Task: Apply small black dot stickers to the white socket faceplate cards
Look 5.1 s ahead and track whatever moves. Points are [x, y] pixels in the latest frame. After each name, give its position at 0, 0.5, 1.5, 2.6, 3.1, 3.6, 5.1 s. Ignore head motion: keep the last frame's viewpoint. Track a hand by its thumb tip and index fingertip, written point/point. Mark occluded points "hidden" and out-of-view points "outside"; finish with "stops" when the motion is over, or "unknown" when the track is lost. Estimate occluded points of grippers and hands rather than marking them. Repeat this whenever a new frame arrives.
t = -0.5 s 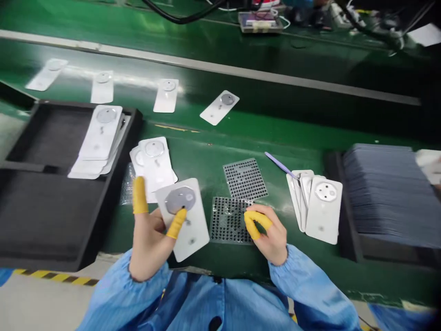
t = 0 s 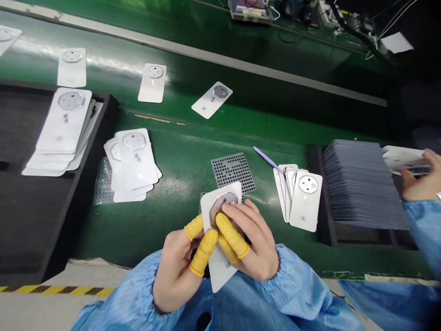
sheet of black dot stickers: [203, 200] [203, 200] [203, 200] [219, 218] [244, 211] [238, 212] [256, 205]
white faceplate card: [222, 234] [221, 232] [234, 227] [305, 204] stops
white faceplate card: [212, 99] [212, 99] [212, 99] [217, 97] [230, 210] [233, 221] [238, 213]
left hand: [211, 240]/[227, 221] [207, 246]/[221, 229] [238, 225]/[237, 217] [223, 110]/[219, 97] [229, 217]/[224, 212] [230, 224]/[231, 219] [223, 236]/[213, 209]
right hand: [226, 244]/[217, 227] [220, 248]/[216, 218] [249, 220]/[249, 200] [238, 216]/[234, 208] [261, 211]/[260, 200] [244, 225]/[234, 221] [235, 242]/[234, 217]

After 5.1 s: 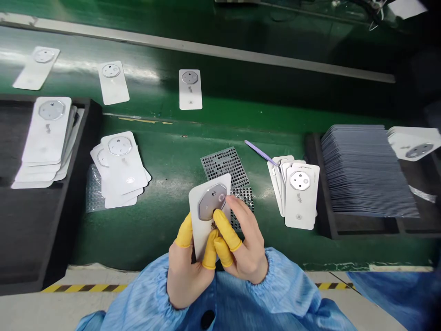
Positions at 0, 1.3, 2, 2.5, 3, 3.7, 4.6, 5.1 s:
sheet of black dot stickers: [241, 204] [233, 208] [227, 208] [213, 209] [236, 213] stops
white faceplate card: [209, 217] [164, 217] [216, 242] [193, 216] [204, 225] [208, 227] [211, 229] [219, 239]
left hand: [211, 237]/[197, 211] [168, 200]/[150, 179] [215, 224]/[220, 223] [189, 208]/[191, 196] [195, 222]/[196, 210] [197, 226]/[203, 228] [201, 225]/[206, 232] [210, 228]/[215, 220]
right hand: [221, 243]/[215, 219] [242, 213]/[239, 204] [226, 221]/[217, 215] [227, 207]/[222, 203] [226, 217]/[221, 207] [213, 237]/[206, 217] [209, 244]/[206, 214] [229, 221]/[234, 205]

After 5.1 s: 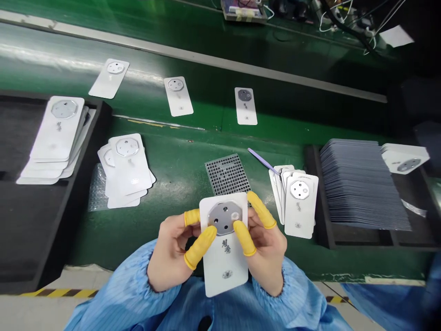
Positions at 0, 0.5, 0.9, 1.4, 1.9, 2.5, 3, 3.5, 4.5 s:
sheet of black dot stickers: [244, 218] [244, 218] [244, 218] [244, 218] [241, 222] [231, 222] [239, 217] [236, 218] [273, 203]
white faceplate card: [225, 244] [220, 250] [220, 239] [300, 208] stops
white faceplate card: [246, 106] [246, 106] [246, 106] [246, 106] [246, 106] [246, 106] [246, 106] [246, 106] [286, 76]
left hand: [217, 232]/[222, 225] [215, 235]/[217, 240] [223, 224]/[228, 216] [219, 214]/[222, 200] [227, 226]/[226, 219] [225, 226]/[229, 225] [229, 221]/[231, 219] [218, 224]/[224, 224] [284, 63]/[272, 43]
right hand: [234, 227]/[240, 210] [231, 236]/[238, 217] [228, 226]/[232, 209] [297, 199]/[307, 186] [248, 222]/[246, 212] [233, 219]/[227, 215] [235, 223]/[229, 215] [236, 216]/[230, 213] [315, 218]/[317, 201]

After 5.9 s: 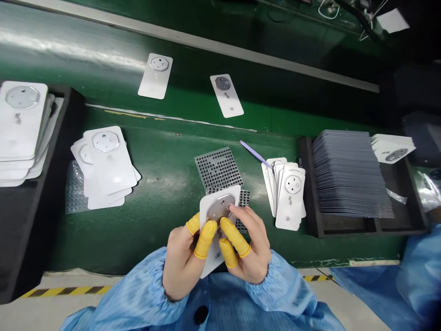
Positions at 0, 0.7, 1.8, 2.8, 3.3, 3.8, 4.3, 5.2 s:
sheet of black dot stickers: [243, 204] [243, 204] [218, 210] [226, 199] [226, 199] [226, 199] [226, 199] hidden
white faceplate card: [218, 230] [181, 204] [204, 230] [199, 225] [205, 221] [208, 218] [207, 210] [220, 220]
left hand: [213, 228]/[224, 218] [187, 203]/[175, 194] [210, 217]/[216, 209] [189, 230]/[197, 220] [195, 235]/[200, 227] [201, 231]/[205, 214] [193, 237]/[206, 227] [227, 215]/[231, 212]
right hand: [227, 241]/[222, 225] [237, 212]/[246, 189] [221, 216]/[213, 210] [206, 226]/[199, 227] [209, 238]/[200, 225] [211, 242]/[204, 221] [207, 239]/[201, 216] [228, 213]/[231, 197]

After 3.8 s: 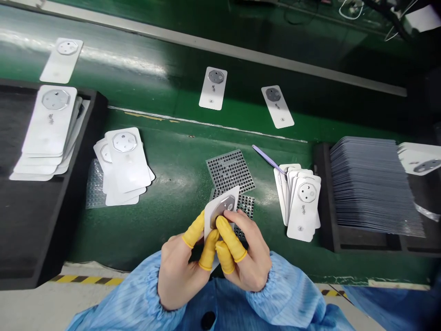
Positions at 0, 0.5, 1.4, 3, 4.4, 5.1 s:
sheet of black dot stickers: [243, 208] [243, 208] hidden [244, 222] [250, 206] [250, 206]
white faceplate card: [220, 223] [219, 214] [231, 225] [304, 210] stops
white faceplate card: [277, 107] [277, 107] [277, 107] [221, 238] [225, 230] [225, 213]
left hand: [214, 236]/[219, 220] [206, 242]/[219, 234] [241, 222]/[244, 220] [212, 210]/[210, 204] [214, 227]/[217, 217] [217, 232]/[217, 209]
right hand: [224, 249]/[218, 227] [220, 246]/[216, 222] [241, 220]/[244, 203] [253, 208]/[257, 191] [237, 230]/[226, 233] [233, 243]/[227, 224]

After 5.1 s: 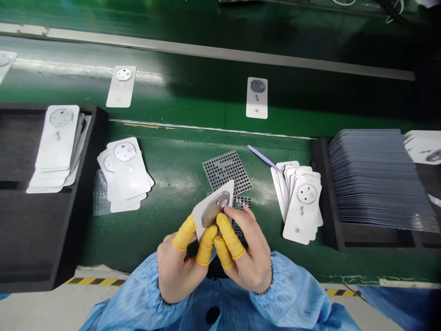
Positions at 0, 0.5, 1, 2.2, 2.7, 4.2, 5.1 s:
sheet of black dot stickers: [239, 208] [239, 208] [229, 218] [212, 206] [213, 217] stops
white faceplate card: [213, 216] [215, 222] [170, 215] [141, 201] [219, 232] [269, 228] [311, 207]
left hand: [210, 234]/[209, 212] [209, 212]/[204, 194] [175, 204]/[164, 183] [135, 201]/[75, 170] [212, 237]/[220, 222] [263, 202]/[258, 204] unknown
right hand: [224, 245]/[217, 227] [234, 228]/[235, 204] [237, 214]/[240, 205] [233, 208]/[226, 201] [231, 227]/[215, 224] [277, 212]/[286, 188] [276, 229]/[281, 212]

